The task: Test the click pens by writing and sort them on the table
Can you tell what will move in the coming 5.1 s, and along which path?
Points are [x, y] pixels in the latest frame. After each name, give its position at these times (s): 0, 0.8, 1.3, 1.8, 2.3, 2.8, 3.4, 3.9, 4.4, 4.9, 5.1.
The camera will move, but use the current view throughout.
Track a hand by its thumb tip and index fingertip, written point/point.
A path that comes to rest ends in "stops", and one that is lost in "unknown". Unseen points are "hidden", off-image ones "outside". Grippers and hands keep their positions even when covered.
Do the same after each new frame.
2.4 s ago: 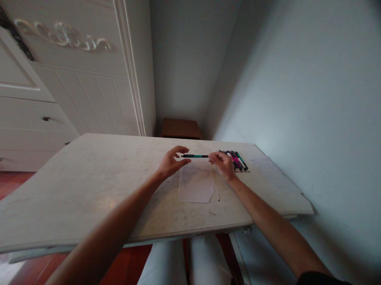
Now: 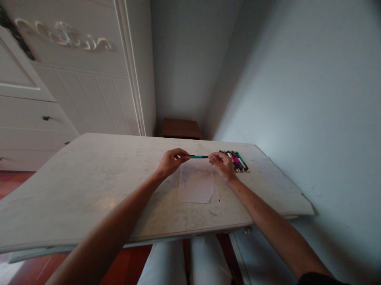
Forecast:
green and black click pen: [196, 157] [196, 156] [195, 157] [194, 153] [189, 154] [190, 154] [193, 155] stops
left hand: [189, 157]/[188, 157] [189, 153]/[188, 159] [187, 156]/[189, 155] [183, 152]/[184, 151] [181, 153]/[182, 151] [183, 154]/[183, 152] [185, 154]/[185, 153] [186, 151]/[183, 149] [186, 153]/[182, 146] [187, 154]/[184, 148] [186, 152]/[184, 161]
right hand: [210, 157]/[209, 158] [210, 156]/[209, 158] [209, 158]/[209, 162] [219, 152]/[212, 147] [212, 162]/[211, 163] [210, 159]/[209, 157] [208, 160]/[208, 158] [210, 157]/[209, 158] stops

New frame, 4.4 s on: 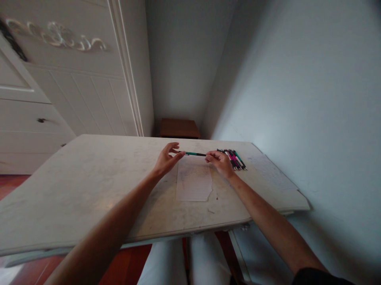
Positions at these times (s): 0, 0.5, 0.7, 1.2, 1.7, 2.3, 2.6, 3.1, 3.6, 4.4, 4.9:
green and black click pen: [190, 154] [191, 154] [191, 155] [191, 155] [192, 155] [192, 156] [187, 154] [168, 155] [169, 162] [172, 164] [174, 165]
left hand: [184, 152]/[180, 146] [185, 153]/[182, 147] [183, 152]/[182, 160] [182, 150]/[182, 158] [182, 150]/[181, 159] [186, 158]/[185, 155] [181, 148]/[178, 145] [168, 140]/[168, 142] [167, 144]/[167, 149] [169, 147]/[169, 152] [170, 149]/[170, 153]

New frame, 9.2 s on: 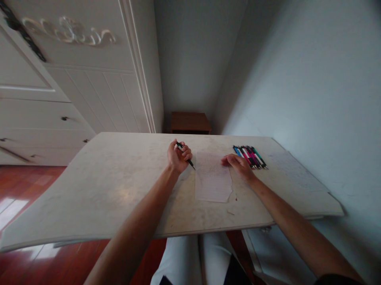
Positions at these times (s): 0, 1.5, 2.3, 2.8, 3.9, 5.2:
green and black click pen: [186, 156] [202, 164] [206, 164] [213, 164] [225, 170] [227, 168]
left hand: [177, 140]/[181, 144] [196, 144]/[203, 150] [203, 150]/[206, 147] [213, 157]/[216, 153] [204, 163]/[203, 157] [204, 163]/[203, 157]
right hand: [228, 157]/[223, 160] [226, 159]/[220, 163] [223, 164]/[217, 167] [215, 175]/[214, 173] [217, 177]/[216, 178] [218, 173]/[217, 175]

